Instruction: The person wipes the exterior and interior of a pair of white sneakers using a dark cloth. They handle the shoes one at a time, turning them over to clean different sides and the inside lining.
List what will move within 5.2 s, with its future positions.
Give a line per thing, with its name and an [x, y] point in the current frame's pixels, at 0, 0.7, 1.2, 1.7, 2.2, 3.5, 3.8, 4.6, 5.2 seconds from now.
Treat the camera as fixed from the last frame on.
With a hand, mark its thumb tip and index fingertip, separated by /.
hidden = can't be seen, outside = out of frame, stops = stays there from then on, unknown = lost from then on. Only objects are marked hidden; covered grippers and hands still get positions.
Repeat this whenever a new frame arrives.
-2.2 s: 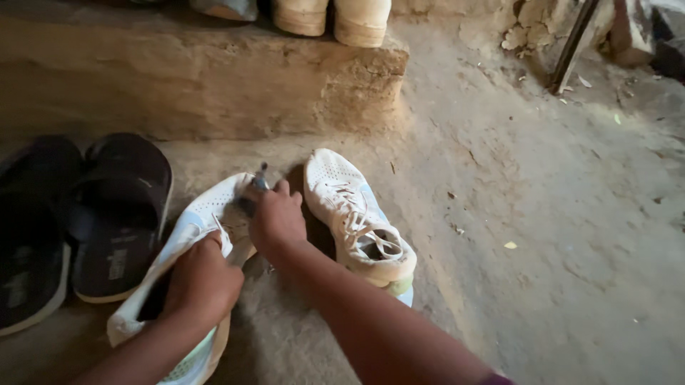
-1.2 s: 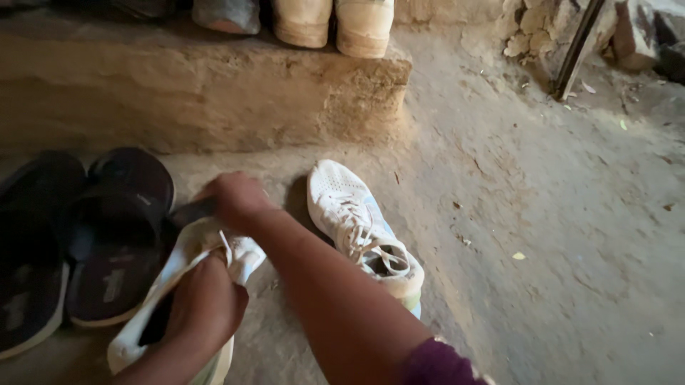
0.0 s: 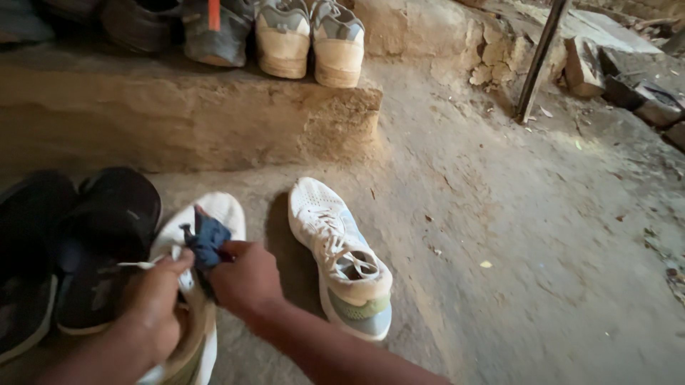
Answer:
white sneaker with blue and green trim: [195, 289] [190, 313] [188, 293] [185, 298] [216, 255] [184, 261] [180, 266] [197, 255] [198, 257]
dark blue cloth: [208, 241] [205, 246] [209, 277] [215, 294] [266, 256] [164, 80] [164, 72] [181, 84] [204, 109]
left hand: [190, 255]/[198, 259] [190, 248]/[199, 246] [195, 247]/[202, 250] [194, 240]/[203, 243] [241, 320]/[238, 285] [127, 125]/[143, 137] [105, 107]/[123, 119] [120, 98]/[145, 113] [120, 98]/[149, 104]
right hand: [216, 264]/[220, 254] [230, 267]/[223, 240] [221, 301]/[213, 275] [220, 328]/[218, 302] [264, 270]/[257, 264] [201, 116]/[187, 70] [185, 160]/[154, 94] [202, 178]/[177, 95] [193, 214]/[192, 143]

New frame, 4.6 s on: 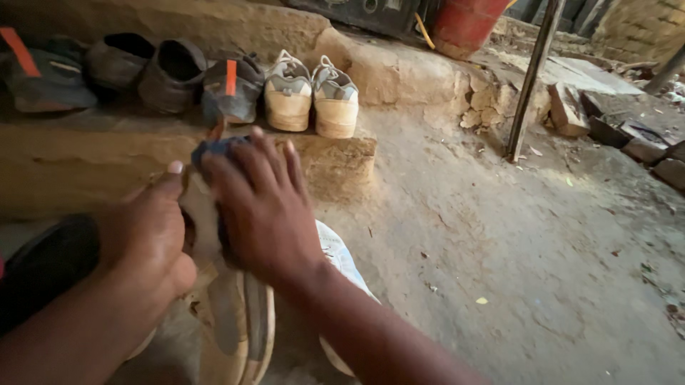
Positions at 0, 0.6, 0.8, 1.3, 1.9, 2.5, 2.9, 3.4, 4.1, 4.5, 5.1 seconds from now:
white sneaker with blue and green trim: [223, 280] [224, 282] [235, 265] [206, 219] [191, 224] [195, 211] [202, 215] [211, 216] [215, 223] [209, 226] [219, 240]
dark blue cloth: [216, 152] [233, 170] [236, 183] [244, 210] [225, 219] [267, 250] [270, 239] [253, 210] [286, 264] [241, 182] [224, 139]
left hand: [171, 162]/[187, 169] [172, 162]/[191, 163] [182, 159]/[193, 167] [116, 153]/[139, 165] [151, 175]/[165, 187] [215, 224]/[194, 211] [224, 232]/[205, 217] [226, 230]/[215, 210] [225, 234]/[211, 219] [215, 231]/[209, 218] [223, 247]/[216, 230]
right hand: [228, 219]/[214, 162] [222, 248]/[223, 196] [208, 131]/[204, 115] [239, 273]/[231, 235] [231, 276]/[226, 234] [245, 262]/[255, 244] [257, 267]/[265, 240] [248, 218]/[248, 201] [269, 286]/[265, 273] [244, 198]/[248, 174] [239, 171]/[234, 147]

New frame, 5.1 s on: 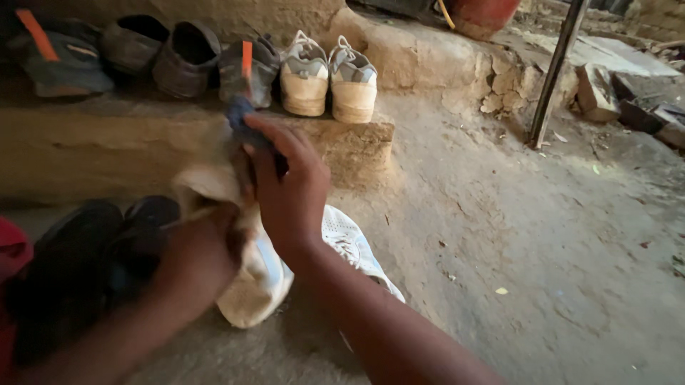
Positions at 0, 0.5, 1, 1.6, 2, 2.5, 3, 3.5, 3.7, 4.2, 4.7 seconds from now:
white sneaker with blue and green trim: [241, 230] [251, 255] [248, 275] [273, 256] [261, 250] [231, 253] [207, 251] [241, 262] [242, 255] [234, 256] [227, 256]
dark blue cloth: [248, 128] [259, 153] [221, 179] [260, 164] [256, 182] [274, 221] [240, 200] [164, 192] [240, 181] [231, 180] [214, 157]
left hand: [245, 236]/[237, 220] [243, 240]/[256, 199] [201, 157]/[242, 189] [230, 145]/[244, 218] [225, 156]/[246, 181] [195, 171]/[210, 194] [162, 173]/[193, 194] [193, 177]/[219, 178] [217, 176]/[220, 192] [205, 171]/[218, 195] [198, 170]/[211, 186]
right hand: [262, 161]/[258, 136] [260, 196]/[256, 160] [244, 158]/[243, 157] [277, 177]/[287, 184] [277, 181]/[272, 191] [274, 225]/[274, 232] [250, 212]/[244, 216] [185, 191]/[182, 169] [255, 191]/[246, 191] [276, 199]/[262, 208] [257, 179]/[246, 177]

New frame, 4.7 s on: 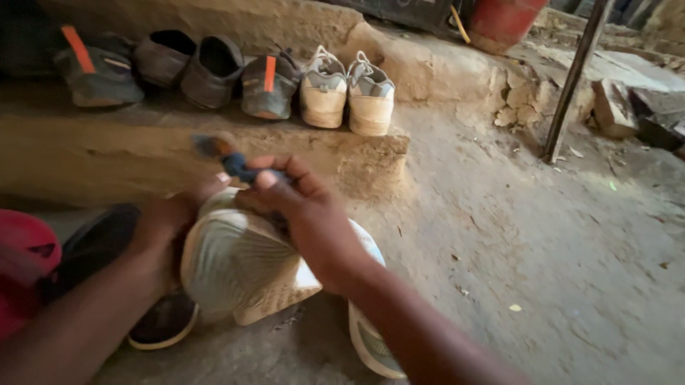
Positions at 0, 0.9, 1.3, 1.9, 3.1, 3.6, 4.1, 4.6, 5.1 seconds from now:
white sneaker with blue and green trim: [246, 260] [229, 251] [233, 295] [264, 259] [247, 290] [243, 295] [255, 292] [255, 304] [254, 303]
dark blue cloth: [238, 164] [289, 240] [159, 207] [300, 224] [277, 310] [277, 306] [269, 269] [268, 282] [265, 289]
left hand: [221, 175]/[232, 191] [200, 177]/[211, 200] [183, 186]/[208, 188] [257, 189]/[260, 207] [263, 333]/[257, 320] [259, 338]/[255, 322] [274, 336]/[273, 310] [267, 346]/[259, 320] [269, 347]/[265, 292]
right hand: [278, 186]/[267, 183] [286, 231]/[283, 224] [171, 213]/[161, 186] [304, 226]/[291, 219] [281, 317]/[284, 307] [278, 318]/[284, 308] [272, 284]/[270, 272] [280, 300]/[277, 289] [271, 304]/[266, 297]

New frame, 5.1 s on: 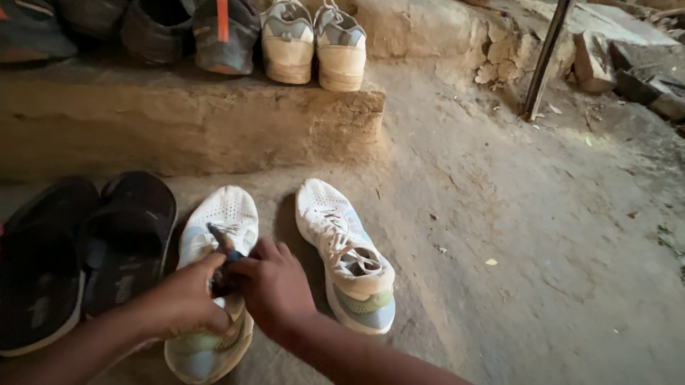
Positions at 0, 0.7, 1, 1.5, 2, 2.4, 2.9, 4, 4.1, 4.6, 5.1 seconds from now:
white sneaker with blue and green trim: [214, 278] [220, 268] [224, 279] [216, 274] [210, 291] [210, 266] [217, 262] [211, 265] stops
dark blue cloth: [225, 262] [235, 265] [232, 280] [230, 277] [186, 223] [166, 246] [194, 226] [162, 258] [175, 243] [151, 270] [188, 243]
left hand: [234, 324]/[229, 267] [240, 315]/[247, 260] [244, 322]/[246, 269] [237, 318]/[241, 263] [204, 242]/[191, 204] [176, 258]/[159, 239] [191, 228]/[184, 218] [154, 270]/[159, 247] [162, 244]/[166, 228] [156, 283]/[149, 264] [178, 251]/[179, 231]
right hand: [232, 278]/[227, 271] [232, 288]/[223, 278] [244, 283]/[234, 262] [235, 287]/[227, 276] [197, 216]/[197, 203] [153, 299]/[186, 297] [176, 309]/[189, 289] [171, 314]/[181, 280] [170, 311]/[179, 284] [163, 317]/[173, 285] [162, 308]/[178, 287]

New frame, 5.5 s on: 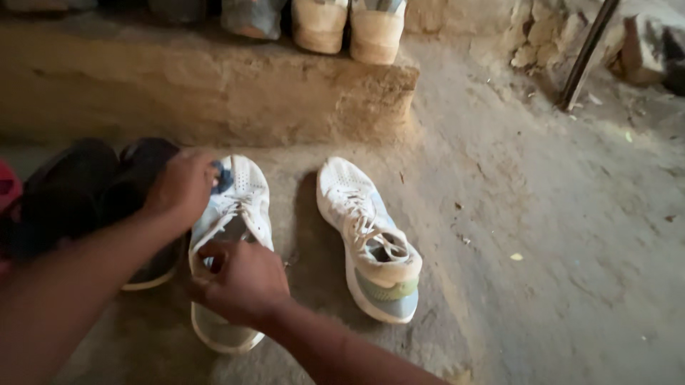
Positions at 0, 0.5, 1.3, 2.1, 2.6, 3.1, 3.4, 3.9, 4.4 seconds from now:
white sneaker with blue and green trim: [231, 246] [237, 244] [234, 242] [231, 249] [233, 248] [232, 248] [227, 247] [232, 238] [235, 232]
dark blue cloth: [219, 176] [226, 204] [226, 196] [214, 208] [212, 215] [211, 215] [224, 201] [232, 204] [245, 193]
left hand: [214, 174]/[213, 169] [213, 209]/[218, 202] [213, 199]/[217, 193] [205, 206]/[203, 202] [202, 217]/[198, 208] [210, 231]/[202, 227] [213, 197]/[215, 188] [227, 217]/[226, 205] [237, 194]/[236, 186]
right hand: [190, 288]/[202, 256] [191, 293]/[204, 261] [192, 284]/[203, 265] [191, 290]/[202, 260] [192, 288]/[202, 267] [186, 291]/[200, 259] [184, 288]/[199, 263] [191, 287]/[205, 271] [195, 286]/[202, 258]

